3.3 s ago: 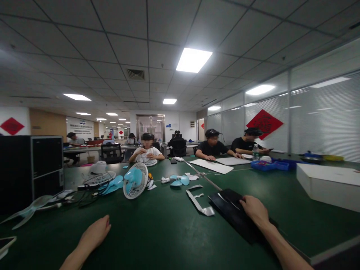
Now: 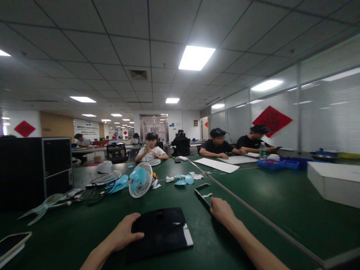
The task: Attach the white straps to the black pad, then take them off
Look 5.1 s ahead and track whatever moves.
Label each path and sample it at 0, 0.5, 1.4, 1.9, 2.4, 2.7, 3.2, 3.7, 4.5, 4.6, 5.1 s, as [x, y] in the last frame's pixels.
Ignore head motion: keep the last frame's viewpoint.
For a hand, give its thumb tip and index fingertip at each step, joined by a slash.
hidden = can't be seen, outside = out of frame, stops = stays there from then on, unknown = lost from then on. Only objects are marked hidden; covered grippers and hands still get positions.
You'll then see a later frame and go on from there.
white strap assembly: [202, 198] [207, 178] [146, 209] [151, 230] [154, 234] [154, 234] [155, 235] [155, 235] [149, 236] [148, 237] [145, 238]
left hand: [142, 235]/[139, 214] [143, 234]/[141, 214] [141, 205]/[142, 211] [142, 229]/[136, 236] [144, 237]/[136, 242] [142, 238]/[136, 242] [140, 239]/[137, 242] [141, 239]/[151, 234] [145, 238]/[158, 238] [145, 238]/[158, 238] [148, 239]/[157, 240]
right hand: [215, 207]/[212, 207] [220, 193]/[218, 195] [183, 207]/[183, 209] [185, 226]/[182, 225] [185, 228]/[182, 226] [185, 228]/[182, 227] [185, 229]/[181, 227] [185, 229]/[181, 227] [161, 260]/[161, 260] [162, 259]/[162, 262] [160, 257]/[159, 261]

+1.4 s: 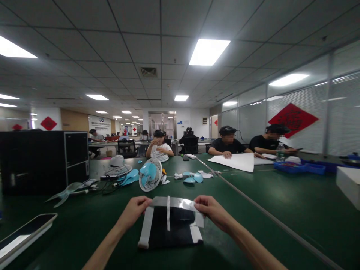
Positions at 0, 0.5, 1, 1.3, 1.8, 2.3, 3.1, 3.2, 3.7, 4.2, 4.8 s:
white strap assembly: [170, 203] [170, 224] [171, 228] [171, 229] [171, 229] [172, 229] [167, 230] stops
left hand: [152, 199]/[153, 205] [153, 222]/[147, 228] [155, 229]/[147, 233] [152, 230]/[146, 234] [150, 231]/[147, 234] [152, 231]/[161, 228] [156, 230]/[168, 232] [156, 231]/[168, 232] [159, 232]/[167, 234] [154, 232]/[168, 233] [167, 231]/[167, 234]
right hand: [194, 205]/[194, 207] [195, 224]/[192, 223] [195, 225]/[191, 223] [195, 226]/[191, 224] [195, 226]/[191, 224] [194, 227]/[191, 224] [172, 254]/[171, 253] [173, 253]/[173, 256] [170, 250]/[169, 254] [168, 259]/[168, 259] [169, 258]/[169, 260]

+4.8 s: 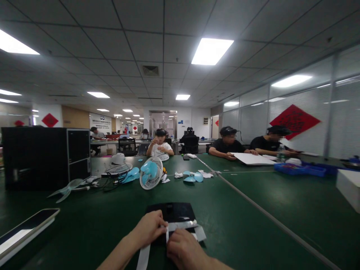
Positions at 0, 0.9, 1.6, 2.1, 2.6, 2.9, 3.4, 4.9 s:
white strap assembly: [169, 227] [168, 226] [168, 227] [168, 227] [168, 227] [169, 227] [168, 227] [181, 207]
black pad: [170, 222] [170, 222] [170, 222] [170, 222] [170, 222] [170, 222] [170, 222] [190, 209]
left hand: [167, 228]/[167, 232] [166, 226]/[166, 233] [165, 227]/[166, 235] [155, 229]/[153, 224] [153, 229]/[148, 221] [152, 229]/[148, 220] [147, 229]/[144, 223] [135, 214]/[134, 215]
right hand: [169, 254]/[169, 257] [167, 245]/[165, 242] [172, 234]/[170, 238] [193, 226]/[190, 226] [194, 225]/[191, 223] [195, 225]/[191, 223] [198, 225]/[193, 223] [192, 196]/[190, 194]

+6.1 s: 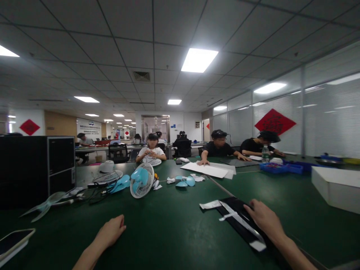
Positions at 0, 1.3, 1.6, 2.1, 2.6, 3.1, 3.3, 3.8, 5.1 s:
white strap assembly: [233, 214] [224, 204] [206, 181] [200, 203] stops
black pad: [245, 221] [250, 223] [250, 223] [250, 223] [245, 221] [241, 214] [228, 208] [171, 239] [160, 242]
left hand: [123, 226]/[123, 229] [123, 226]/[122, 228] [124, 226]/[122, 228] [124, 226]/[123, 228] [124, 226]/[123, 228] [124, 227]/[123, 228] [124, 226]/[123, 228] [124, 226]/[122, 228] [142, 244]/[143, 219]
right hand: [247, 205]/[250, 211] [236, 209]/[233, 211] [222, 198]/[219, 198] [206, 214]/[203, 214] [244, 204]/[246, 206] [247, 201]/[248, 204] [233, 195]/[233, 196] [168, 216]/[167, 212] [209, 218]/[209, 214]

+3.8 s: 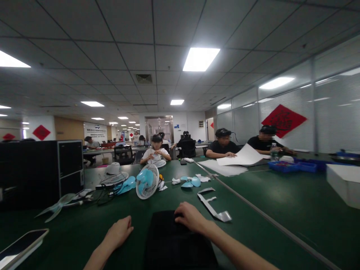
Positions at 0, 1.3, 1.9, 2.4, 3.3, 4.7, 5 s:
white strap assembly: [208, 205] [207, 204] [209, 202] [216, 196] [171, 196] [166, 241] [166, 243]
black pad: [178, 241] [168, 243] [166, 242] [166, 241] [167, 238] stops
left hand: [131, 227]/[130, 229] [149, 245]/[150, 221] [151, 242]/[150, 219] [151, 240]/[150, 218] [139, 201]/[145, 200] [150, 247]/[143, 250] [150, 249]/[140, 253]
right hand: [175, 218]/[174, 214] [217, 220]/[217, 215] [219, 214]/[217, 217] [229, 205]/[228, 207] [197, 205]/[196, 207] [194, 233]/[192, 236] [193, 235]/[190, 237]

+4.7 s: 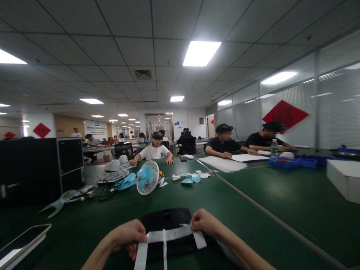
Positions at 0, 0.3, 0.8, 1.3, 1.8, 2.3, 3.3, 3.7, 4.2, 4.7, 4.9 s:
left hand: [151, 241]/[144, 243] [151, 243]/[141, 246] [151, 243]/[139, 246] [144, 246]/[143, 241] [157, 240]/[165, 242] [160, 240]/[166, 241] [161, 240]/[165, 243] [161, 239]/[166, 242] [164, 239]/[166, 240] stops
right hand: [194, 227]/[192, 230] [193, 229]/[190, 231] [193, 229]/[190, 229] [194, 230]/[190, 229] [194, 230]/[190, 228] outside/[169, 258] [162, 261]/[168, 263] [164, 264]/[169, 266] [163, 266]/[170, 267] stops

